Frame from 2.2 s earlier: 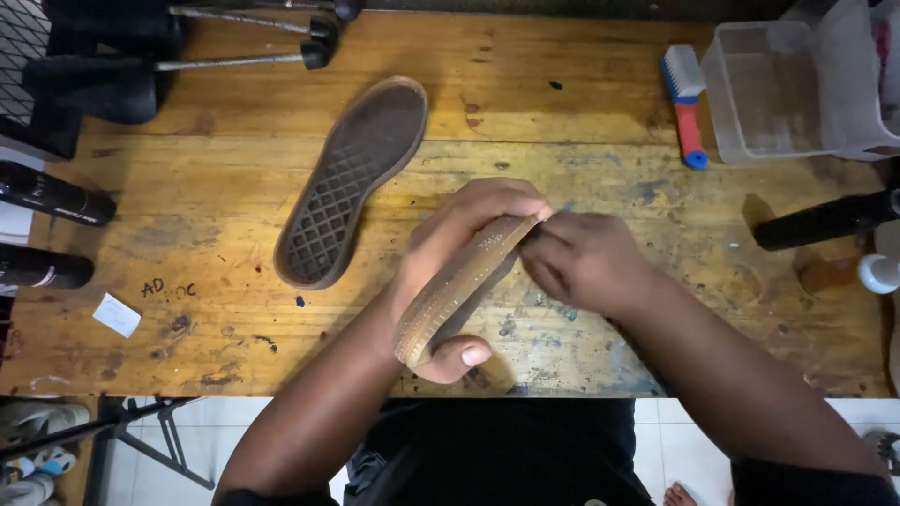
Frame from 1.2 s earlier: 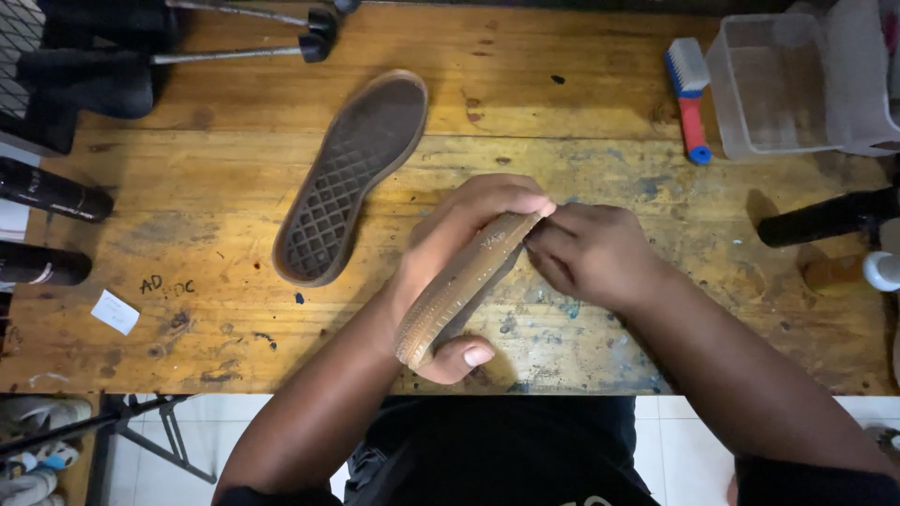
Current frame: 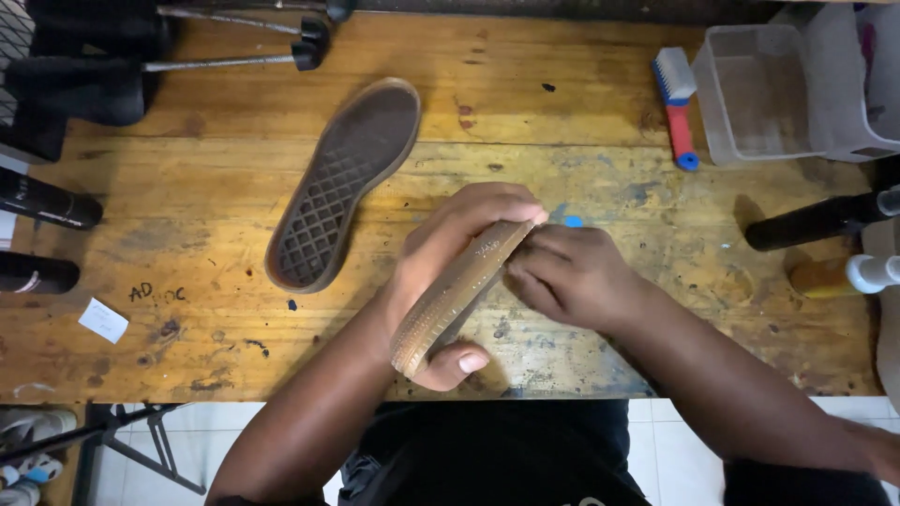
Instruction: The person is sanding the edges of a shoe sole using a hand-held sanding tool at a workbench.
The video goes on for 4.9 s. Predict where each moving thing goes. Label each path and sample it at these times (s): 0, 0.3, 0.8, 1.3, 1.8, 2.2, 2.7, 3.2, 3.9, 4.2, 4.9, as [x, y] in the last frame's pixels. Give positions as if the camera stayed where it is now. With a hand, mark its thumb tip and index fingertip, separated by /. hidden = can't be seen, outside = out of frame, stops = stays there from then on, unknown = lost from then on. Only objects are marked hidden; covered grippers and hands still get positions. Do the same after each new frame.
right hand: [513, 270]/[518, 271] [523, 252]/[524, 260] [515, 273]/[513, 272] [526, 254]/[514, 252] [524, 251]/[519, 250] [520, 260]/[516, 259] [513, 270]/[508, 265] [527, 246]/[520, 255] [510, 265]/[505, 262] [507, 272]/[510, 271] [513, 261]/[511, 263]

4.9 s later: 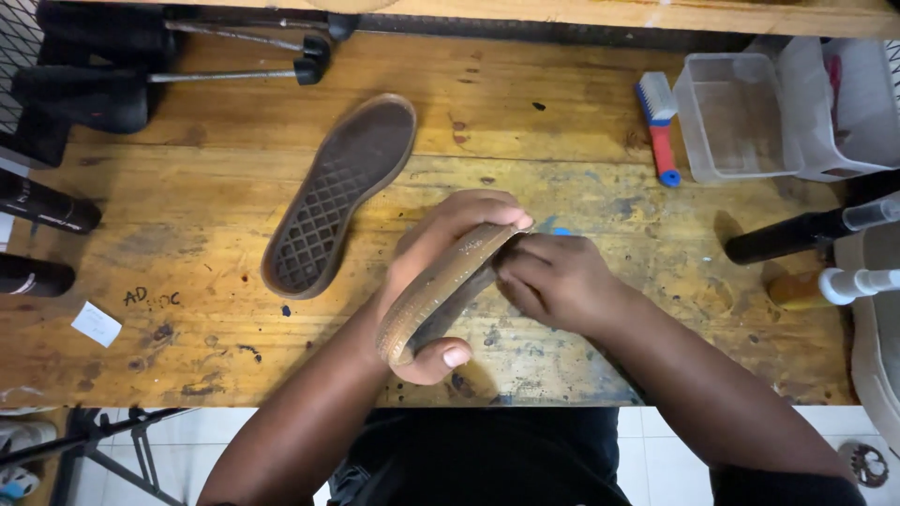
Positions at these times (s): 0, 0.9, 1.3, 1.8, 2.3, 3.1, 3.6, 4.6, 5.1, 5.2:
brown rubber shoe sole: [446, 292] [446, 289] [446, 281] [447, 295] [448, 291] [448, 292] [446, 289] [444, 277] [486, 224] [486, 208]
small folded piece of sandpaper: hidden hidden hidden hidden hidden hidden hidden [532, 233] [547, 223] [550, 223]
left hand: [462, 347]/[509, 220] [465, 347]/[510, 210] [454, 340]/[499, 211] [465, 353]/[510, 219] [465, 347]/[510, 219] [466, 349]/[511, 219] [466, 346]/[508, 216] [452, 340]/[493, 208] [519, 303]/[520, 151] [518, 276]/[514, 143]
right hand: [505, 272]/[504, 275] [506, 273]/[507, 284] [507, 274]/[505, 275] [516, 257]/[515, 263] [508, 276]/[507, 278] [508, 272]/[511, 278] [518, 259]/[518, 261] [544, 244]/[537, 240] [556, 230]/[548, 228] [556, 232]/[548, 226]

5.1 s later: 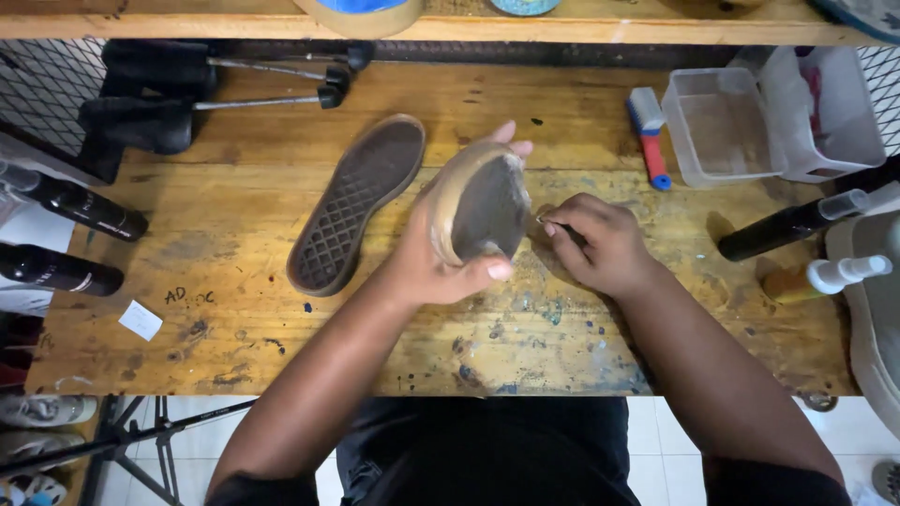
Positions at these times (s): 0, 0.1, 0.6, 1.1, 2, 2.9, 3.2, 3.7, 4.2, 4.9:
brown rubber shoe sole: [480, 205] [480, 193] [487, 169] [497, 150] [519, 134] [513, 134] [516, 133] stops
left hand: [508, 269]/[507, 146] [508, 249]/[502, 139] [533, 227]/[541, 180] [548, 224]/[542, 169] [521, 205]/[548, 182] [523, 202]/[545, 169] [528, 204]/[548, 174] [525, 200]/[546, 179] stops
right hand: [550, 225]/[544, 224] [550, 226]/[544, 222] [540, 233]/[535, 232] [532, 236]/[536, 237] [519, 242]/[527, 251] [527, 233]/[535, 237] [522, 238]/[528, 240] [529, 227]/[529, 234] [520, 241]/[520, 243] [549, 212]/[542, 217]

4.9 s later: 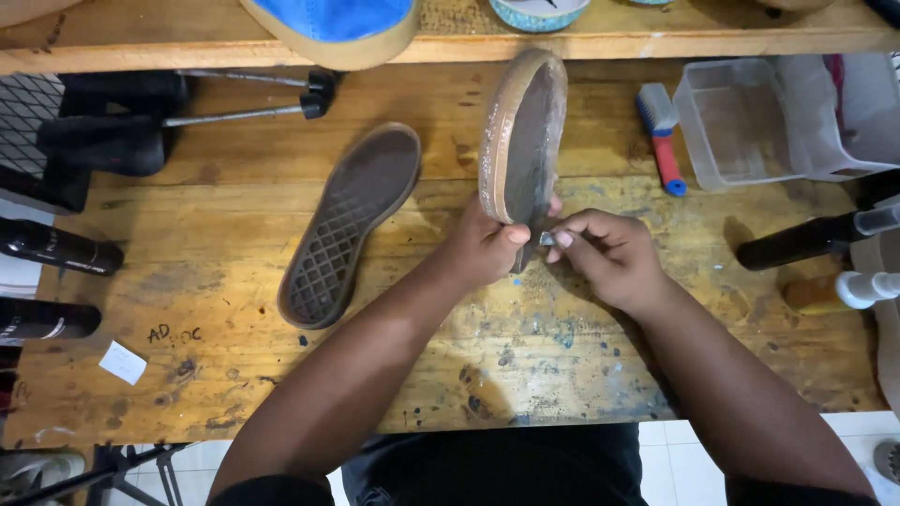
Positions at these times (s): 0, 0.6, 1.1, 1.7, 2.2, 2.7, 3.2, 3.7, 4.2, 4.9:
small folded piece of sandpaper: [547, 239] [554, 230] [559, 227] [558, 230] [560, 240] [559, 234] [537, 245] stops
left hand: [529, 226]/[553, 207] [546, 236]/[568, 211] [549, 227]/[573, 213] [546, 225]/[567, 212] [546, 220]/[565, 209] [543, 217]/[560, 209] [534, 220]/[553, 203] stops
right hand: [557, 232]/[549, 238] [562, 225]/[557, 232] [580, 215]/[558, 225] [558, 242]/[559, 231] [563, 235]/[574, 241] [559, 239]/[561, 232] [542, 248]/[531, 246] [532, 252]/[530, 251] [532, 253]/[540, 246] [538, 254]/[540, 250]

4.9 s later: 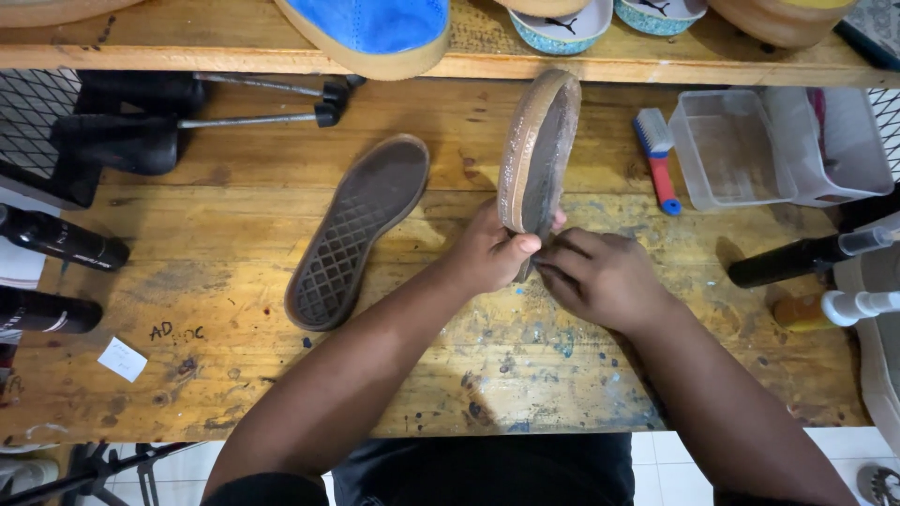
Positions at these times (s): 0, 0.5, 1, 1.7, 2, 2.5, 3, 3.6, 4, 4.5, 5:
right hand: [542, 265]/[543, 261] [546, 268]/[543, 266] [538, 281]/[542, 270] [535, 273]/[532, 274] [531, 272]/[530, 273] [532, 274]/[529, 280] [528, 277]/[529, 276] [533, 272]/[533, 276] [533, 265]/[534, 267] [532, 271]/[529, 273] [536, 262]/[532, 263]

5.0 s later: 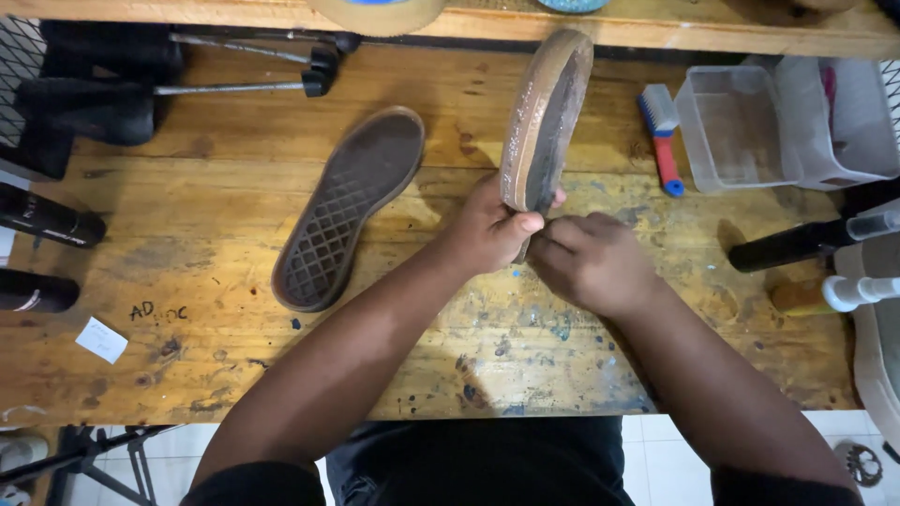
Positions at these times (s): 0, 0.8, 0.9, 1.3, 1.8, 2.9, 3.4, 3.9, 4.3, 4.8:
right hand: [536, 244]/[532, 245] [538, 243]/[536, 245] [527, 255]/[525, 259] [541, 239]/[541, 240] [540, 244]/[538, 243] [543, 246]/[539, 245] [549, 243]/[538, 243] [541, 249]/[537, 244] [530, 256]/[526, 264] [530, 251]/[527, 259]

